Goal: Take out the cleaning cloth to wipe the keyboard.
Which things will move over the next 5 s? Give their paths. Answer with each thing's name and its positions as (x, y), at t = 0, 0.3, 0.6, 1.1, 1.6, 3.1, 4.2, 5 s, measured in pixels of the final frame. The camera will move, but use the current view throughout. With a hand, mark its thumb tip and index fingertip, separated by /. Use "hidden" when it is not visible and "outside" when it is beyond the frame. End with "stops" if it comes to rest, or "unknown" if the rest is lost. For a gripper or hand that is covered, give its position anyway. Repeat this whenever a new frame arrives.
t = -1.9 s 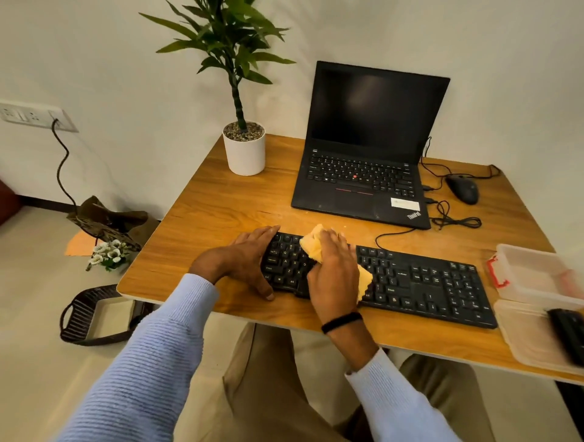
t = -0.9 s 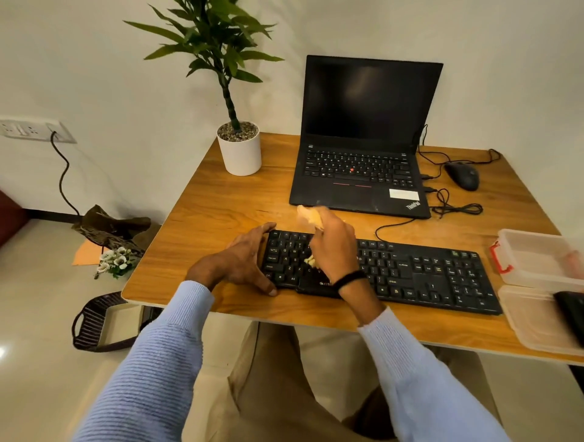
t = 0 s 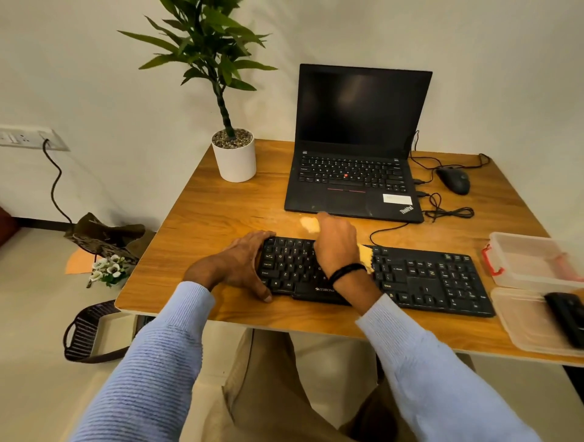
yellow cleaning cloth: (333, 241) (326, 244) (319, 248) (321, 265) (320, 302) (350, 250) (354, 265) (405, 307)
left hand: (269, 298)/(275, 231) (268, 300)/(275, 234) (270, 300)/(276, 235) (272, 298)/(285, 233) (268, 302)/(288, 237) (269, 300)/(288, 237) (295, 302)/(305, 236) (298, 305)/(309, 230)
right hand: (327, 233)/(320, 222) (320, 253)/(311, 237) (293, 248)/(286, 241) (303, 286)/(285, 255) (281, 330)/(284, 293) (346, 262)/(354, 239) (367, 270)/(353, 246) (412, 299)/(414, 280)

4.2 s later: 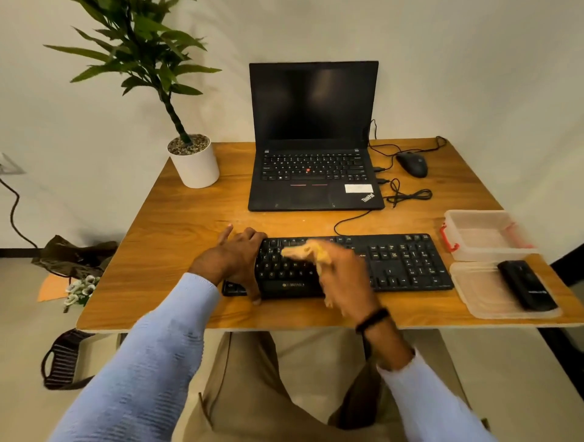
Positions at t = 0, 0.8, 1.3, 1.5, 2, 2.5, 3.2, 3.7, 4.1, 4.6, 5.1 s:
yellow cleaning cloth: (312, 257) (360, 291) (338, 295) (383, 302) (352, 288) (353, 263) (360, 228) (340, 241) (313, 240) (348, 246) (346, 268)
left hand: (261, 300)/(268, 233) (264, 303)/(271, 228) (282, 304)/(289, 231) (281, 304)/(289, 232) (282, 303)/(290, 232) (283, 301)/(290, 233) (285, 301)/(279, 228) (283, 302)/(275, 231) stops
right hand: (325, 260)/(309, 238) (367, 283)/(367, 264) (307, 325)/(312, 281) (353, 322)/(359, 281) (328, 302)/(333, 264) (320, 270)/(331, 235) (363, 235)/(360, 222) (323, 252)/(307, 232) (297, 249)/(289, 231) (333, 255)/(325, 246) (329, 273)/(321, 252)

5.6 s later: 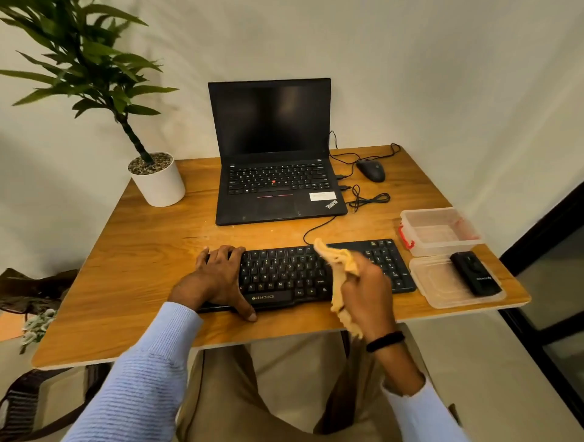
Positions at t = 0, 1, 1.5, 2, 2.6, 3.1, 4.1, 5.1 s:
yellow cleaning cloth: (340, 276) (321, 235) (324, 302) (345, 305) (367, 278) (345, 281) (370, 263) (350, 253)
left hand: (256, 315)/(243, 243) (281, 313)/(270, 242) (281, 313)/(270, 241) (294, 313)/(288, 240) stops
right hand: (347, 265)/(342, 250) (313, 247)/(317, 225) (336, 317)/(328, 283) (318, 321)/(324, 288) (374, 288)/(383, 263) (343, 291)/(328, 275) (351, 259)/(350, 244) (361, 270)/(353, 245)

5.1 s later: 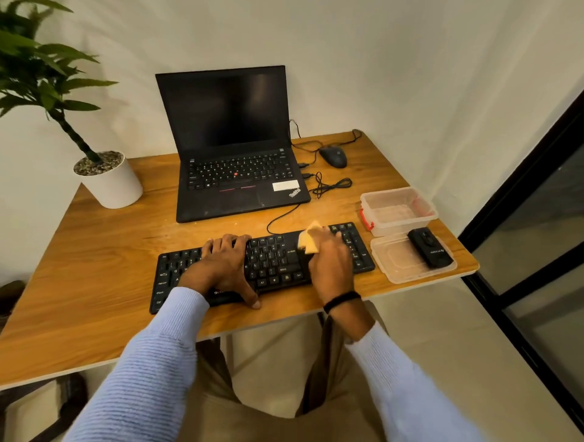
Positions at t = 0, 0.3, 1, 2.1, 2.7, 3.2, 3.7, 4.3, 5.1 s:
yellow cleaning cloth: (311, 239) (317, 280) (343, 279) (333, 257) (332, 245) (327, 254) (353, 260) (364, 245) (349, 243)
left hand: (260, 302)/(250, 233) (261, 304)/(249, 233) (305, 279)/(292, 228) (308, 283)/(293, 227) stops
right hand: (322, 254)/(314, 230) (307, 289)/(292, 268) (313, 281)/(313, 252) (324, 275)/(325, 248) (337, 260)/(333, 231) (320, 264)/(317, 241) (357, 245)/(344, 228) (356, 239)/(341, 228) (357, 247)/(346, 228)

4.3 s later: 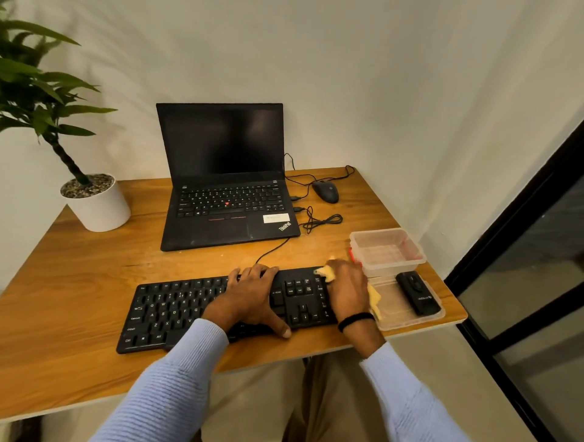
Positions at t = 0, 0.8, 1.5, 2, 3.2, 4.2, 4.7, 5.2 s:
yellow cleaning cloth: (351, 287) (335, 285) (358, 286) (358, 288) (327, 306) (364, 303) (341, 299) (331, 316)
right hand: (343, 280)/(328, 268) (344, 290)/(333, 269) (339, 273)/(340, 256) (339, 277)/(339, 268) (305, 310)/(307, 282) (364, 295)/(371, 288) (346, 319)/(358, 290) (314, 338)/(332, 305)

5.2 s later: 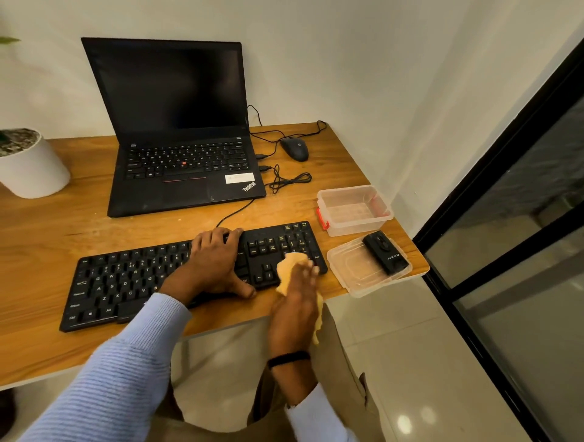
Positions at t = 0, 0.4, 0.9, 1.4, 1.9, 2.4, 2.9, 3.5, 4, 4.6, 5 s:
yellow cleaning cloth: (295, 276) (317, 277) (257, 306) (311, 265) (280, 260) (206, 264) (203, 247) (203, 237) (205, 237) (116, 257) (69, 234)
black external keyboard: (199, 274) (198, 274) (201, 273) (200, 272) (173, 273) (177, 272) (170, 273) (166, 274) stops
left hand: (256, 292)/(241, 225) (257, 291)/(242, 225) (255, 290)/(241, 224) (178, 303)/(89, 268) (149, 307)/(55, 285) (147, 306)/(49, 289) (143, 304)/(43, 291) (144, 303)/(43, 293) (145, 305)/(42, 294) (145, 304)/(30, 293) (145, 306)/(21, 300)
right hand: (278, 298)/(296, 265) (296, 298)/(313, 265) (270, 299)/(271, 270) (297, 264)/(297, 236) (272, 256)/(269, 233) (177, 270)/(173, 253) (202, 250)/(195, 231) (187, 244)/(195, 231) (192, 243)/(193, 233) (108, 252)/(110, 252) (40, 233)/(55, 228)

